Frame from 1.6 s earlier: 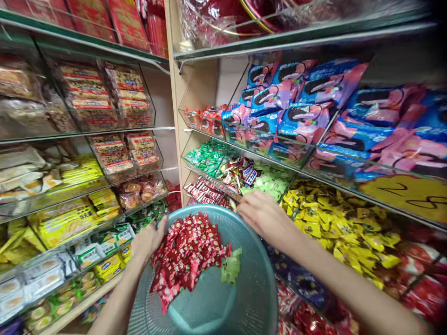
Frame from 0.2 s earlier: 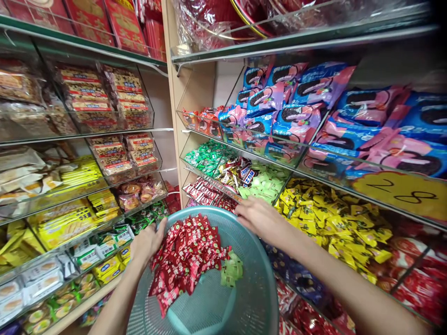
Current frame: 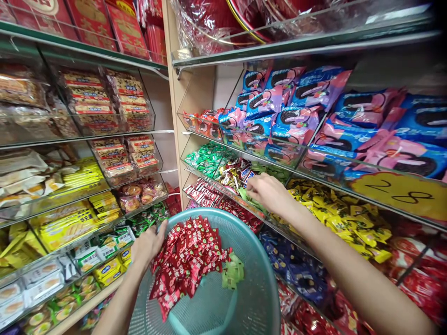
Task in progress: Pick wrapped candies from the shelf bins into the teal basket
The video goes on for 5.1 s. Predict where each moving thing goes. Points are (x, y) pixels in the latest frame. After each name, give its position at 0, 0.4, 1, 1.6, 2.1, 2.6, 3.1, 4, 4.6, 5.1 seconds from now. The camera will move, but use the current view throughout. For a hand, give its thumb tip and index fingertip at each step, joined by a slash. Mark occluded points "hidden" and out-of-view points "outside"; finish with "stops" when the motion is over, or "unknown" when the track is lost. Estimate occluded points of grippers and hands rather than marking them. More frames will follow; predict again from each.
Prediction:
right hand: (247, 194)/(250, 195) (250, 194)/(252, 196) (248, 188)/(250, 191) (228, 266)/(230, 269) (229, 264)/(227, 267) (243, 186)/(247, 190) (239, 188)/(245, 192) (227, 252)/(229, 259) (226, 248)/(230, 256) (256, 192)/(257, 197)

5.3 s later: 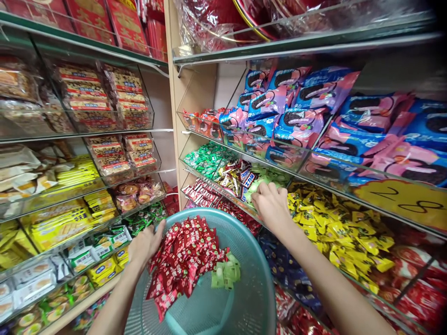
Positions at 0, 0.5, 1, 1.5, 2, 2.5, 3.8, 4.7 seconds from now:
right hand: (252, 198)/(255, 203) (253, 200)/(251, 203) (231, 255)/(230, 261) (230, 259)/(230, 262) (235, 263)/(227, 252) (231, 272)/(228, 273) (227, 277)/(226, 266) (261, 195)/(260, 200)

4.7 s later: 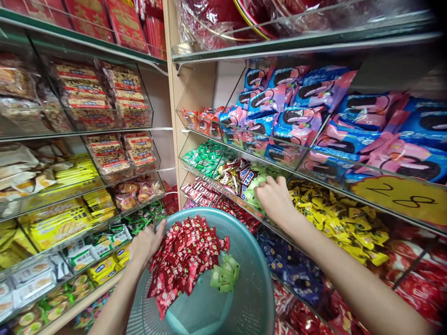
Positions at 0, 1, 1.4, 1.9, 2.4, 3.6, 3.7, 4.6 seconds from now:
light green wrapped candy: hidden (242, 221) (225, 252) hidden hidden hidden hidden hidden
right hand: (260, 192)/(260, 198) (236, 223)/(230, 215) (224, 257)/(223, 252) (247, 210)/(243, 207) (265, 198)/(262, 200) (231, 257)/(230, 250) (232, 244)/(232, 239) (257, 182)/(256, 184)

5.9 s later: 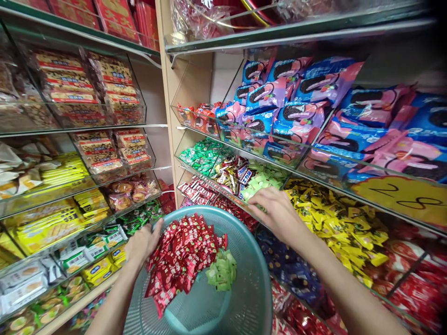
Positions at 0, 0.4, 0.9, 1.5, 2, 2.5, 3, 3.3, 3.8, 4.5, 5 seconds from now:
teal plastic basket: (198, 282) (198, 281) (198, 283) (199, 282) (199, 281) (199, 282) (198, 284) (200, 285) (206, 290) (211, 305) (186, 292)
light green wrapped candy: hidden hidden hidden hidden hidden hidden (254, 185) (229, 247) (228, 254) hidden hidden
left hand: (163, 221)/(154, 233) (163, 221)/(154, 232) (162, 221)/(153, 233) (163, 220)/(154, 232) (164, 221)/(155, 233) (162, 221)/(154, 233) (162, 220)/(153, 233) (164, 220)/(154, 232) (164, 228)/(154, 241) (158, 243)/(147, 262) (150, 226)/(139, 243)
right hand: (251, 207)/(249, 208) (257, 201)/(260, 210) (256, 202)/(261, 212) (237, 244)/(239, 252) (243, 227)/(239, 225) (254, 192)/(253, 196) (259, 187)/(257, 191) (232, 235)/(234, 242) (230, 246)/(231, 250) (253, 247)/(249, 234) (250, 280)/(239, 256)

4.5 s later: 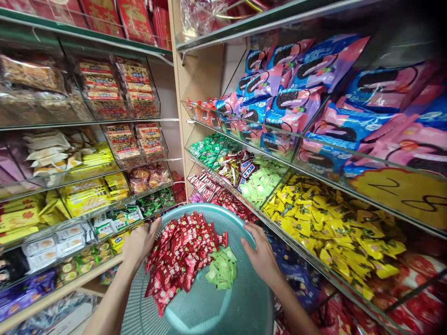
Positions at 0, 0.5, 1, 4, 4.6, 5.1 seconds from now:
teal plastic basket: (198, 280) (180, 265) (174, 253) (179, 251) (180, 253) (178, 259)
left hand: (161, 221)/(153, 235) (157, 206)/(148, 219) (173, 194)/(163, 202) (180, 198)/(174, 204) stops
right hand: (246, 238)/(244, 226) (239, 267)/(232, 245) (230, 275)/(229, 247) (261, 174)/(258, 178) (259, 173)/(258, 177) (252, 170)/(252, 173)

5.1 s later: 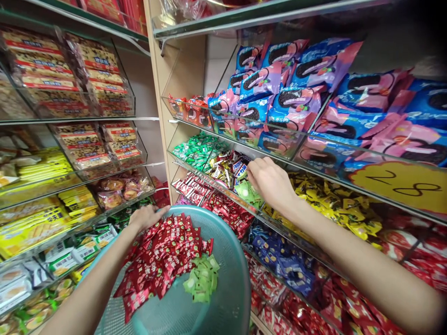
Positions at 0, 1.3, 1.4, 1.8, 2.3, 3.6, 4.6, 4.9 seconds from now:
teal plastic basket: (173, 281) (174, 274) (173, 274) (174, 279) (174, 278) (174, 273) (174, 269) (174, 266)
light green wrapped candy: hidden hidden hidden (252, 177) (209, 254) hidden hidden hidden
right hand: (252, 171)/(250, 174) (259, 180)/(258, 183) (259, 179)/(258, 182) (257, 175)/(257, 178) (211, 246)/(213, 252) (254, 191)/(257, 194) (215, 241)/(211, 238) (245, 193)/(239, 187)

